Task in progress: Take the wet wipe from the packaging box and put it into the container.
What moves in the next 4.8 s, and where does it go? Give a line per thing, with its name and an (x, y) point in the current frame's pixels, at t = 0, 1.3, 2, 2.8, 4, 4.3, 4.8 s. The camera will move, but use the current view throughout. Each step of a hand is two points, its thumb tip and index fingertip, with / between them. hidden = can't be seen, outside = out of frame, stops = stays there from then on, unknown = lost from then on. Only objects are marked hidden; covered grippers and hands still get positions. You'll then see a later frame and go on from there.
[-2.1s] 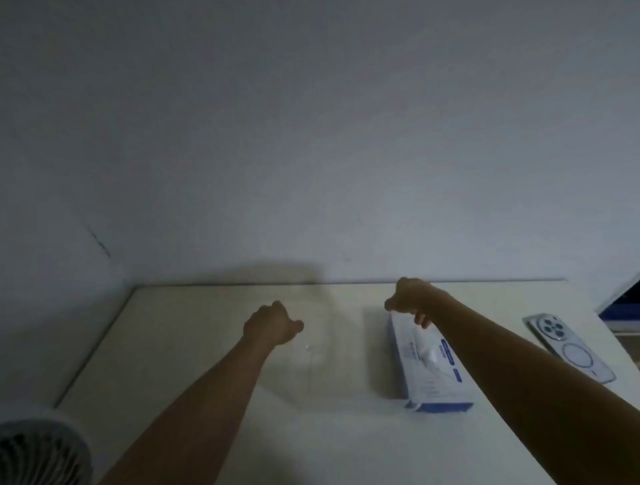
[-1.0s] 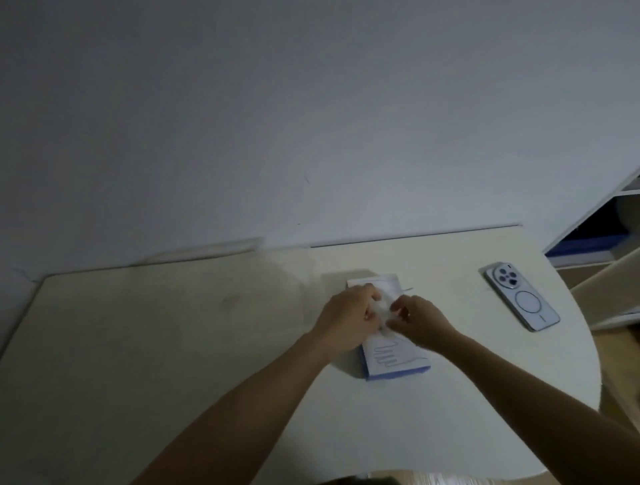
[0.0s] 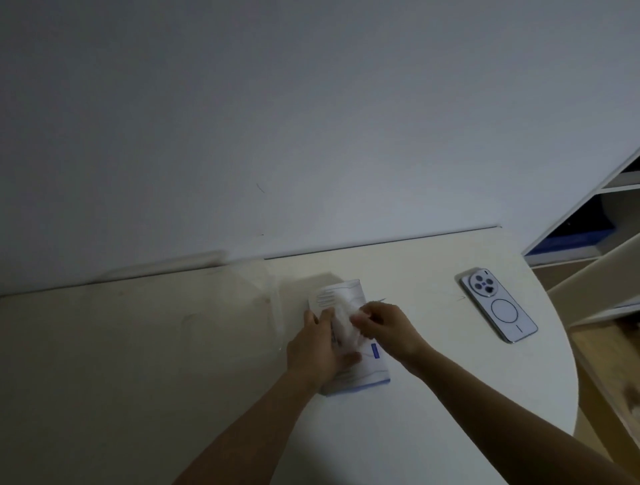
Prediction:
white and blue packaging box: (348, 338) (348, 337) (355, 319) (356, 302) stops
thin clear plastic glove: (345, 322) (340, 306) (407, 247) (362, 373) (191, 339) (197, 320) (222, 332)
left hand: (364, 351)/(332, 307) (363, 349)/(332, 310) (370, 328)/(341, 290) (338, 354)/(338, 366) (140, 316)/(142, 324) (166, 328)/(159, 308) (212, 363)/(211, 307)
right hand: (352, 315)/(357, 327) (353, 296)/(354, 294) (394, 262)/(379, 266) (360, 361)/(357, 377) (194, 281)/(183, 254) (225, 337)/(212, 310) (223, 333)/(219, 308)

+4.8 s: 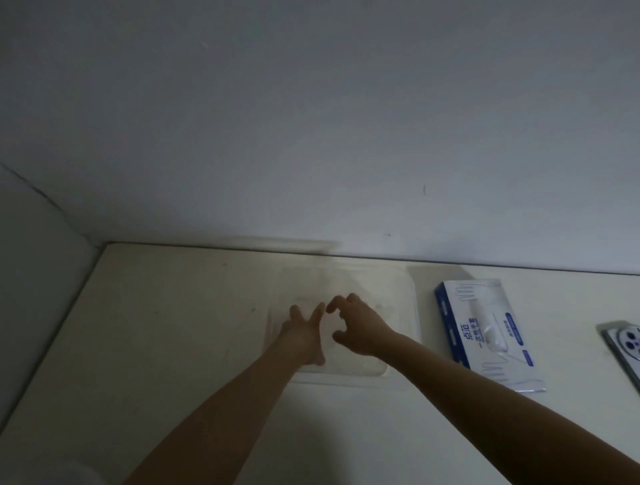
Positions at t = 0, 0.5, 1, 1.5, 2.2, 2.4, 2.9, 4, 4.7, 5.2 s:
white and blue packaging box: (487, 334) (487, 334) (481, 338) (465, 353) (466, 353) (467, 354) (472, 346) stops
thin clear plastic glove: (335, 332) (349, 340) hidden hidden hidden hidden hidden hidden hidden hidden
thin clear plastic glove: hidden hidden hidden (486, 353) (501, 345) (545, 324) (544, 311) (330, 324) (336, 334) (347, 345)
left hand: (321, 361)/(321, 300) (325, 316)/(319, 295) (499, 348)/(485, 313) (492, 366)/(468, 314) (497, 376)/(467, 323) (500, 377)/(468, 320) (488, 254)/(502, 283) (297, 305)/(294, 293) (324, 359)/(314, 298) (323, 316)/(315, 313)
right hand: (336, 333)/(330, 304) (344, 312)/(342, 300) (492, 340)/(492, 336) (484, 350)/(490, 349) (510, 326)/(509, 339) (568, 310)/(554, 319) (569, 306)/(555, 310) (342, 343)/(335, 311) (328, 336)/(333, 323) (353, 308)/(349, 304)

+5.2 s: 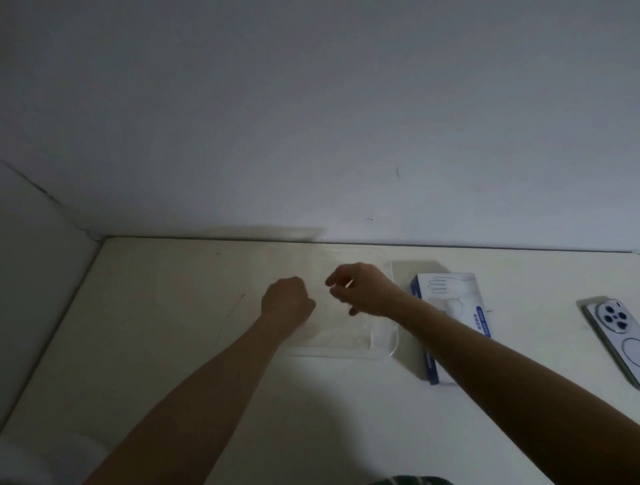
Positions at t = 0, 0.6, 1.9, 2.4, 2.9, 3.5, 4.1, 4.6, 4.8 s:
thin clear plastic glove: hidden hidden (476, 324) (485, 308) (506, 272) (426, 275) (323, 296) (318, 299) (323, 307)
left hand: (307, 297)/(301, 295) (471, 341)/(446, 296) (478, 343)/(471, 309) (475, 344)/(463, 323) (468, 334)/(458, 314) (404, 259)/(404, 269) (274, 267)/(270, 273) (293, 296)/(296, 270) (315, 320)/(309, 288)
right hand: (333, 287)/(330, 284) (459, 323)/(464, 313) (480, 318)/(495, 337) (490, 289)/(490, 301) (537, 272)/(519, 284) (443, 267)/(426, 276) (392, 234)/(387, 219) (328, 330)/(323, 287) (331, 319)/(329, 287)

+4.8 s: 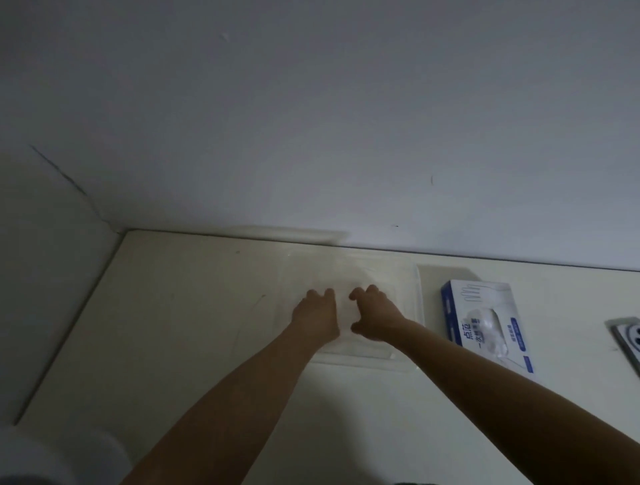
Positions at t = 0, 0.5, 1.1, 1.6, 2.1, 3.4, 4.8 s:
white and blue packaging box: (486, 329) (486, 329) (486, 329) (477, 341) (476, 338) (486, 338) (486, 338)
thin clear plastic glove: hidden hidden (490, 326) (496, 339) (496, 336) (511, 296) (345, 315)
left hand: (335, 326)/(330, 293) (334, 350)/(322, 287) (513, 335)/(507, 316) (495, 363)/(470, 325) (501, 366)/(472, 322) (512, 270)/(507, 291) (323, 307)/(322, 287)
right hand: (351, 325)/(350, 292) (352, 341)/(366, 298) (493, 332)/(498, 321) (500, 342)/(506, 344) (494, 337)/(501, 345) (538, 303)/(537, 324) (354, 350)/(352, 291)

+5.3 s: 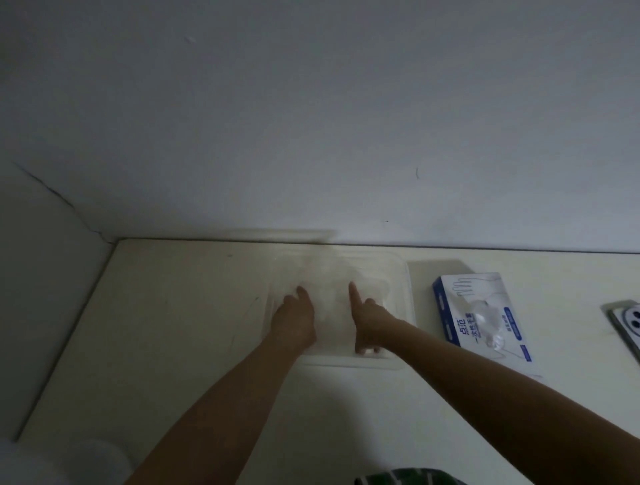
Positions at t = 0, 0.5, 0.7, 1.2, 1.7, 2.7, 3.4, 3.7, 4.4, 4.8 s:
white and blue packaging box: (482, 323) (482, 323) (476, 330) (444, 341) (449, 346) (457, 344) stops
thin clear plastic glove: hidden hidden (482, 329) (474, 344) (467, 338) (531, 292) (366, 319) (342, 317) (345, 310) (333, 316)
left hand: (311, 333)/(296, 283) (452, 292)/(449, 283) (482, 341)/(472, 315) (481, 365)/(448, 305) (471, 353)/(455, 330) (512, 299)/(457, 275) (348, 279)/(345, 292) (289, 276)/(286, 280) (322, 304)/(325, 283) (322, 351)/(295, 284)
right hand: (354, 347)/(351, 278) (476, 292)/(491, 290) (483, 332)/(495, 331) (483, 344)/(490, 349) (478, 339)/(489, 357) (551, 284)/(536, 285) (361, 281)/(366, 281) (374, 233)/(368, 221) (344, 348)/(333, 289) (353, 333)/(348, 282)

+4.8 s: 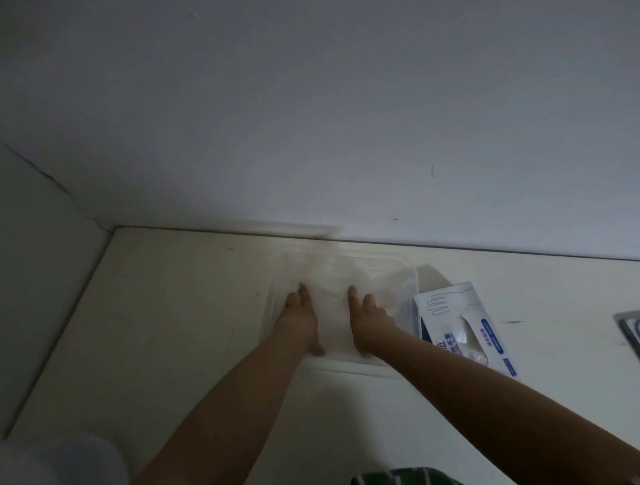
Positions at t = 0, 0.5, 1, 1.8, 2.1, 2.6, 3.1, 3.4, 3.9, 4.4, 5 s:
thin clear plastic glove: hidden hidden hidden (473, 348) (476, 338) (475, 341) (484, 326) (522, 303) (528, 326) (396, 323) (333, 319)
left hand: (323, 352)/(298, 281) (369, 274)/(361, 264) (483, 372)/(452, 327) (475, 381)/(454, 331) (477, 379)/(454, 326) (490, 373)/(453, 321) (484, 380)/(457, 317) (483, 377)/(457, 320) (552, 294)/(520, 322) (380, 262)/(388, 285) (291, 285)/(292, 276)
right hand: (355, 333)/(353, 280) (410, 279)/(405, 279) (469, 348)/(471, 355) (463, 327)/(473, 346) (473, 323)/(478, 334) (473, 355)/(504, 360) (480, 313)/(490, 322) (540, 285)/(524, 297) (539, 319)/(510, 334) (411, 311)/(410, 288) (337, 298)/(321, 285)

